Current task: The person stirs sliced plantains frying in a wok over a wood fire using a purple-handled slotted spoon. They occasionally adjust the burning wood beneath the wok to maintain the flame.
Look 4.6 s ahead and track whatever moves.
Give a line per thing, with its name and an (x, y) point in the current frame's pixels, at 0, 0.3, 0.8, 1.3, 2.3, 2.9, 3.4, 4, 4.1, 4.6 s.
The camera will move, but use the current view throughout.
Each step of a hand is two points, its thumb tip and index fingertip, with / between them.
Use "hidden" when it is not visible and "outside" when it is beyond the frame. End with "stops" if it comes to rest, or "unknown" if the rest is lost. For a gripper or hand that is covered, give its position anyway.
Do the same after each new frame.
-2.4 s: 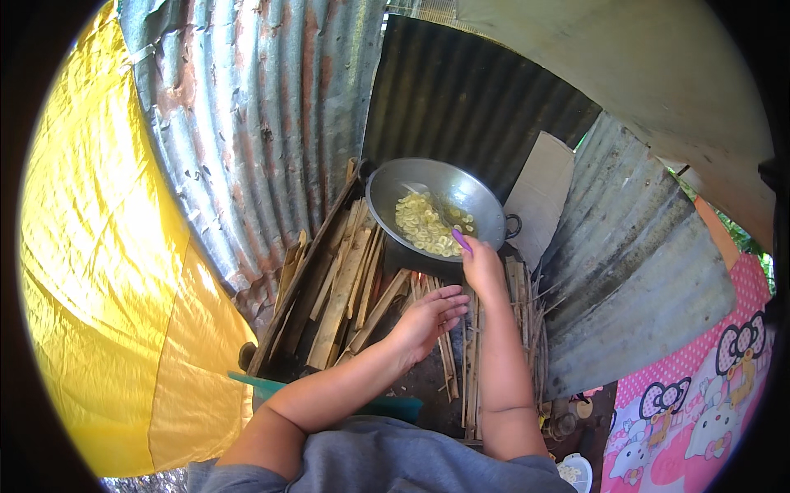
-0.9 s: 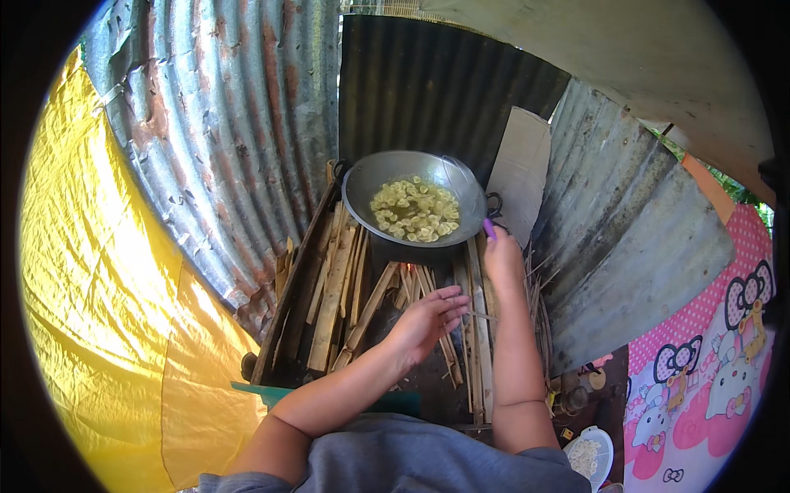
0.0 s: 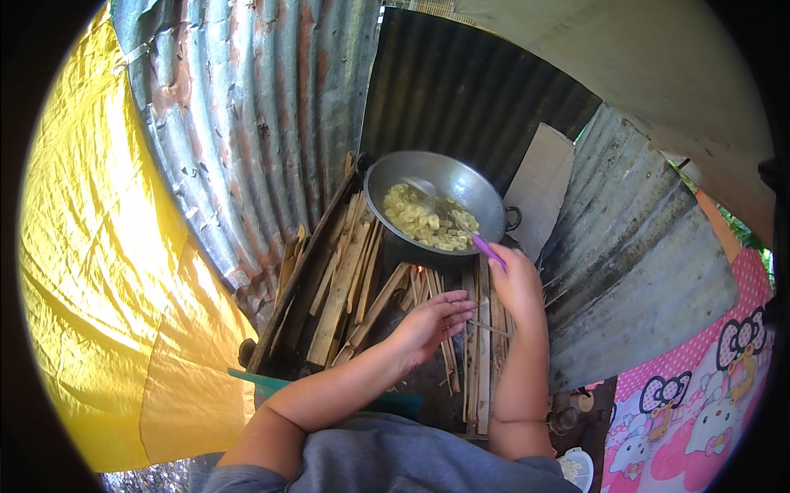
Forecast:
purple-handled slotted spoon: (459, 224) (453, 237) (484, 227) (472, 214) (462, 243) (474, 239) (472, 227) (447, 216) (457, 227) (472, 241)
left hand: (458, 304)/(466, 294) (473, 312)/(481, 303) (465, 311)/(472, 302) (461, 309)/(470, 300) (470, 318)/(478, 310) (474, 317)/(481, 307) (466, 309)/(473, 299) (460, 305)/(467, 295) (455, 304)/(463, 295) (462, 312)/(469, 302)
right hand: (493, 262)/(494, 248) (483, 273)/(483, 258) (505, 255)/(506, 243) (498, 241)/(500, 233) (493, 288)/(491, 270) (506, 273)/(507, 260) (493, 254)/(496, 245) (475, 245)/(475, 233) (491, 265)/(491, 250) (508, 288)/(506, 270)

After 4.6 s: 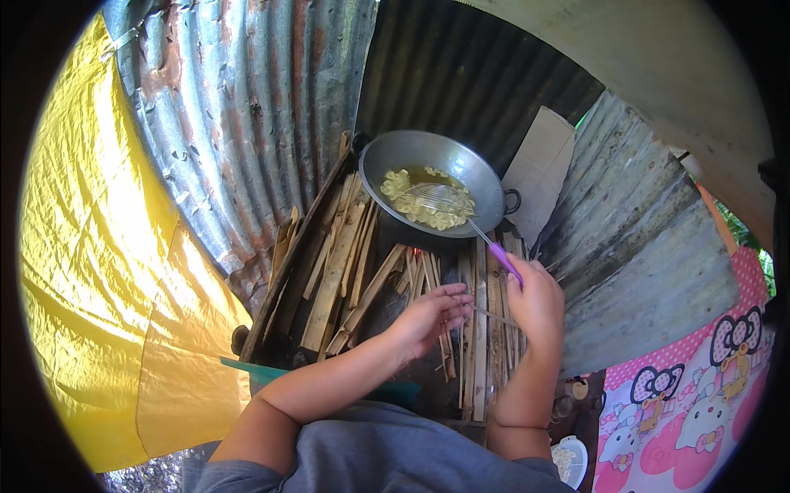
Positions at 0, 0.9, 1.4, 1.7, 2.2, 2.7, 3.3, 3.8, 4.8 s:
purple-handled slotted spoon: (472, 224) (496, 200) (492, 187) (457, 200) (466, 220) (499, 205) (489, 185) (468, 237) (484, 213)
right hand: (508, 273)/(506, 255) (514, 228)/(515, 223) (502, 214)/(504, 209) (482, 226)/(483, 216) (498, 261)/(499, 246) (521, 239)/(521, 228) (501, 214)/(502, 207) (500, 274)/(498, 258) (506, 248)/(507, 236)

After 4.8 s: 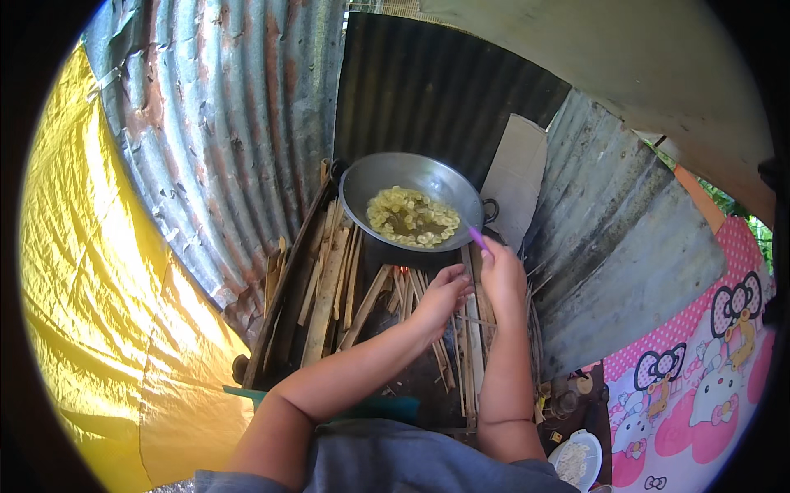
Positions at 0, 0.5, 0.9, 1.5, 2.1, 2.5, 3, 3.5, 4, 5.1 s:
purple-handled slotted spoon: (462, 219) (453, 201) (435, 207) (442, 238) (446, 235) (467, 216) (455, 187) (418, 217) (414, 238) (452, 215)
left hand: (468, 278)/(464, 267) (457, 259)/(450, 251) (446, 250)/(444, 247) (453, 274)/(457, 272) (452, 285)/(454, 283) (441, 281)/(447, 280) (423, 263)/(431, 261) (413, 257)/(425, 259) (425, 276)/(438, 275) (421, 261)/(433, 259)
right hand: (486, 250)/(486, 239) (477, 227)/(478, 219) (462, 236)/(463, 225) (475, 273)/(474, 259) (479, 279)/(479, 264) (490, 250)/(495, 240) (478, 223)/(480, 217) (451, 263)/(454, 248) (441, 277)/(443, 259) (473, 241)/(475, 235)

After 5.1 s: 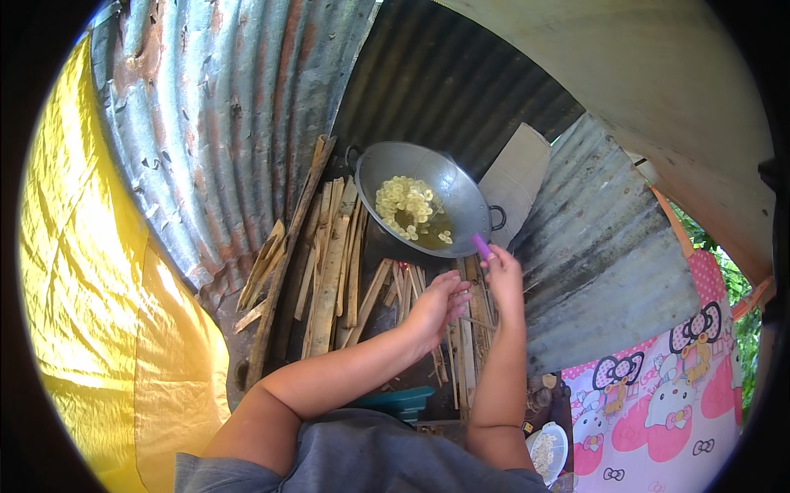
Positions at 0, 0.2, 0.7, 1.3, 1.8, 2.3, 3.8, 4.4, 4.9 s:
purple-handled slotted spoon: (469, 227) (482, 205) (451, 238) (454, 240) (485, 224) (480, 204) (429, 251) (402, 244) (403, 243)
left hand: (455, 279)/(458, 274) (452, 274)/(455, 269) (442, 273)/(447, 270) (449, 285)/(454, 283) (446, 286)/(447, 280) (441, 281)/(444, 275) (434, 280)/(424, 263) (398, 275)/(388, 258) (395, 278)/(386, 260)
right hand: (488, 255)/(488, 248) (496, 238)/(498, 230) (484, 279)/(483, 263) (470, 283)/(470, 269) (499, 262)/(501, 252) (494, 238)/(495, 230) (437, 333)/(434, 323) (402, 340)/(410, 337) (398, 332)/(406, 330)

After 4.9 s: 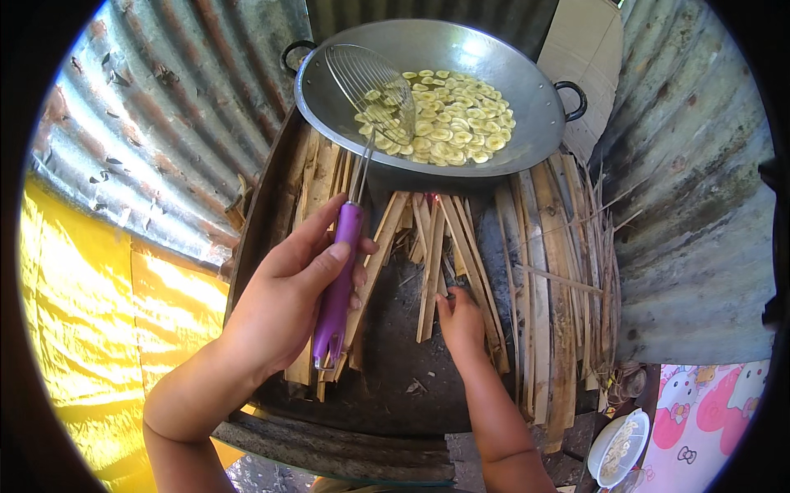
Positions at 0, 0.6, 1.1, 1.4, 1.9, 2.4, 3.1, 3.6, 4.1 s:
left hand: (344, 245)/(344, 203) (334, 243)/(336, 202) (344, 244)/(342, 200) (346, 245)/(347, 201) (345, 246)/(345, 201) (342, 249)/(340, 203) (340, 251)/(338, 203) (340, 249)/(336, 201) (357, 228)/(353, 187)
right hand: (437, 301)/(451, 294) (420, 308)/(445, 288) (414, 269)/(416, 264) (416, 261)/(417, 255) (423, 262)/(427, 261) (430, 309)/(451, 294) (417, 304)/(444, 279) (473, 294)/(490, 275) (480, 277)/(490, 267)

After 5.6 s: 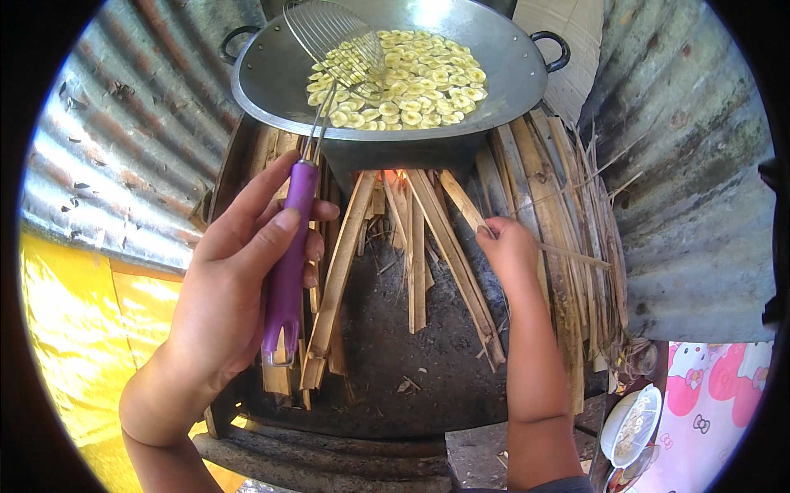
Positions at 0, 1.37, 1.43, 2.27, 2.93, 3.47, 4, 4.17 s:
purple-handled slotted spoon: hidden (304, 131) (306, 130) hidden hidden (310, 124) (418, 99) (497, 91)
long wooden stick: (457, 261) (467, 245) (470, 244) (463, 248) (463, 248) (463, 248) hidden hidden
short pale wooden stick: (464, 203) (409, 188) (409, 188) (409, 188) (409, 188) (409, 188) hidden hidden
right hand: (480, 230)/(487, 226) (466, 262)/(477, 238) (466, 259)/(477, 233) (442, 268)/(458, 249) (438, 278)/(447, 254) (442, 310)/(452, 288) (477, 343)/(489, 242) (518, 330)/(563, 219)

